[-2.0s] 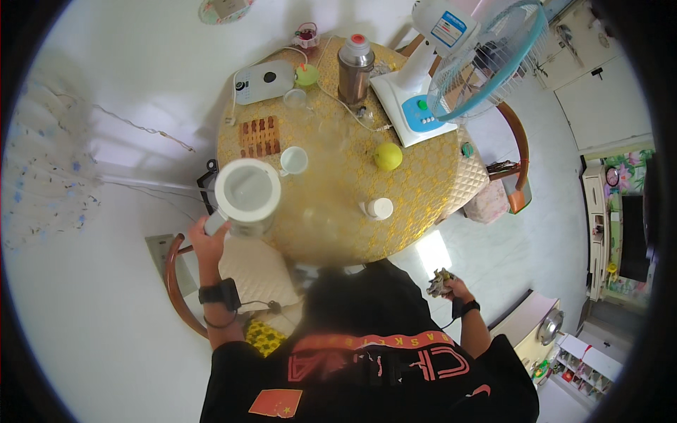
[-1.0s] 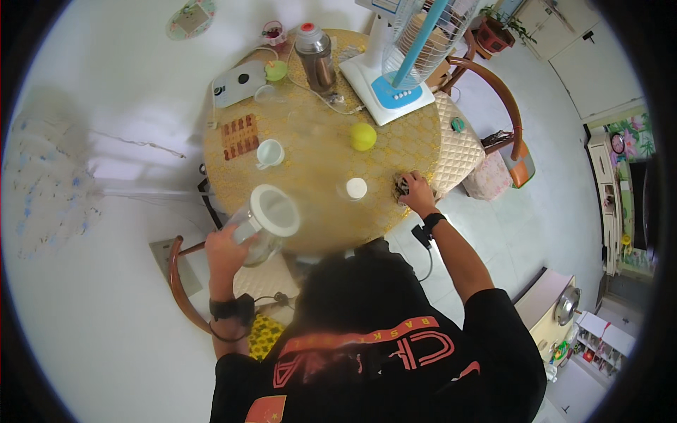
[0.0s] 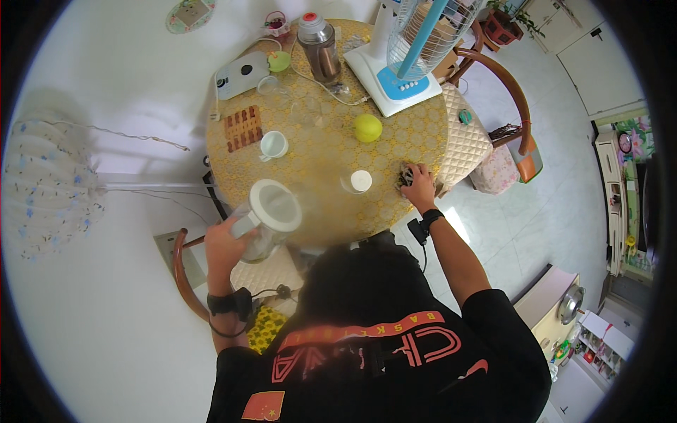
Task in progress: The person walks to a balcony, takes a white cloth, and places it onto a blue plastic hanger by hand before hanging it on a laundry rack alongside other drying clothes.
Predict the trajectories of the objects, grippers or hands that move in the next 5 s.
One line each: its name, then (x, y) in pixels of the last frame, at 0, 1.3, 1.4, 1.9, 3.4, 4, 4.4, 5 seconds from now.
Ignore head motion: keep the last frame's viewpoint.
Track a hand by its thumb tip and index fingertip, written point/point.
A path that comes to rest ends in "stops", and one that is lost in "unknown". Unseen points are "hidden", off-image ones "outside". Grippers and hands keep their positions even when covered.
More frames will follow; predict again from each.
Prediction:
glass pitcher with white lid: (269, 216) (222, 130) stops
dark patterned rag: (406, 176) (406, 179) (405, 177) (401, 180) (407, 179) (383, 192) (384, 192) hidden
clear glass cup with handle: (296, 201) (296, 201) (296, 201) (296, 201) (262, 269) (222, 285) (215, 286) (100, 305)
left hand: (257, 233)/(243, 222) (216, 146)/(214, 148) (219, 147)/(217, 149) (256, 198)/(229, 185) (285, 265)/(247, 205) (261, 393)/(161, 349) (253, 398)/(183, 415) unknown
right hand: (406, 188)/(410, 166) (404, 192)/(411, 166) (403, 191)/(410, 166) (394, 201)/(395, 166) (407, 193)/(418, 164) (385, 206)/(387, 176) stops

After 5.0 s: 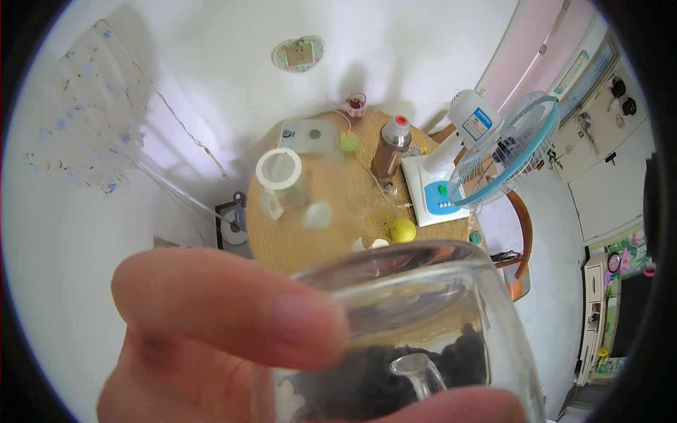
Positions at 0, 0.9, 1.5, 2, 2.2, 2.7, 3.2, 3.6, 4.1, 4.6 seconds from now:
dark patterned rag: hidden hidden (396, 289) (396, 287) (396, 287) (341, 295) (455, 263) (390, 292) (455, 241) (432, 334)
clear glass cup with handle: (402, 336) (407, 345) (307, 273) (285, 261) (280, 242) (285, 236) (295, 235) stops
left hand: outside/(497, 410) outside (313, 298)/(282, 241) (295, 265)/(275, 247) (294, 251)/(274, 236) (295, 246)/(271, 229) (263, 324)/(252, 314) (277, 337)/(276, 345) (276, 358)/(282, 352) (274, 327)/(279, 326)
right hand: (393, 300)/(405, 277) (393, 301)/(404, 278) (392, 302)/(404, 278) (391, 298)/(403, 278) (389, 298)/(403, 277) (337, 309)/(336, 287) (442, 270)/(452, 258) (381, 295)/(376, 283) (439, 253)/(447, 237) (422, 338)/(423, 330)

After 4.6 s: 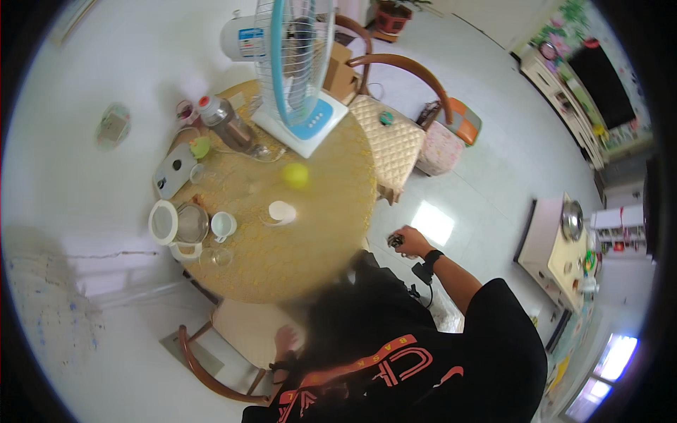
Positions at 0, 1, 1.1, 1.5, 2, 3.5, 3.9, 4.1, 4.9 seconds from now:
dark patterned rag: (396, 241) (452, 293) (452, 288) (461, 240) (431, 207) stops
white paper roll: (281, 211) (281, 211) (281, 211) (280, 214) (375, 234) (262, 210) (269, 213) stops
white tissue sheet: hidden hidden hidden hidden (402, 250) (279, 302) (288, 273) (294, 271) (325, 211)
left hand: (284, 328)/(288, 324) (283, 226)/(260, 214) (278, 220)/(258, 205) (279, 221)/(264, 212) (369, 246)/(353, 228) (289, 310)/(285, 306) (314, 273)/(297, 269) (305, 272)/(283, 268) (309, 271)/(303, 263)
right hand: (398, 245)/(394, 238) (470, 291)/(467, 287) (472, 285)/(470, 281) (477, 240)/(497, 235) (393, 243)/(373, 230) (265, 225)/(261, 202) (285, 227)/(281, 200) (330, 225)/(321, 215) (331, 230)/(317, 215)

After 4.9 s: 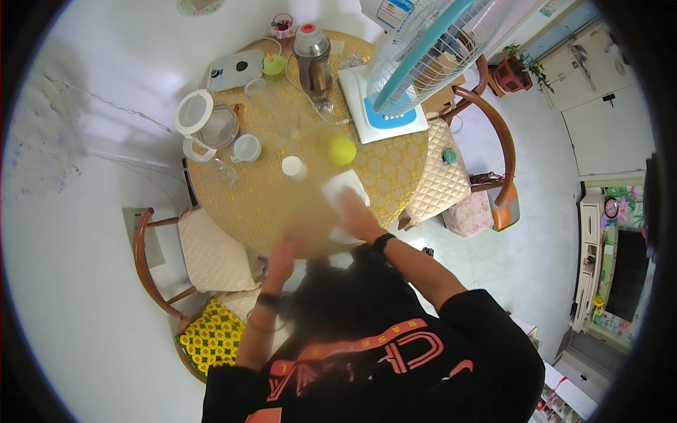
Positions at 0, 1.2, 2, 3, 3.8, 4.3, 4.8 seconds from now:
white tissue sheet: (347, 199) (381, 157) (401, 219) (393, 161) (387, 210) (409, 179) (393, 223)
left hand: (297, 242)/(296, 231) (262, 300)/(271, 300) (269, 292)/(277, 292) (270, 309)/(282, 310) unknown
right hand: (340, 219)/(338, 198) (381, 177)/(377, 159) (405, 228)/(398, 217) (383, 176)/(385, 161) (396, 223)/(385, 208) (407, 193)/(407, 177) (398, 228)/(394, 221)

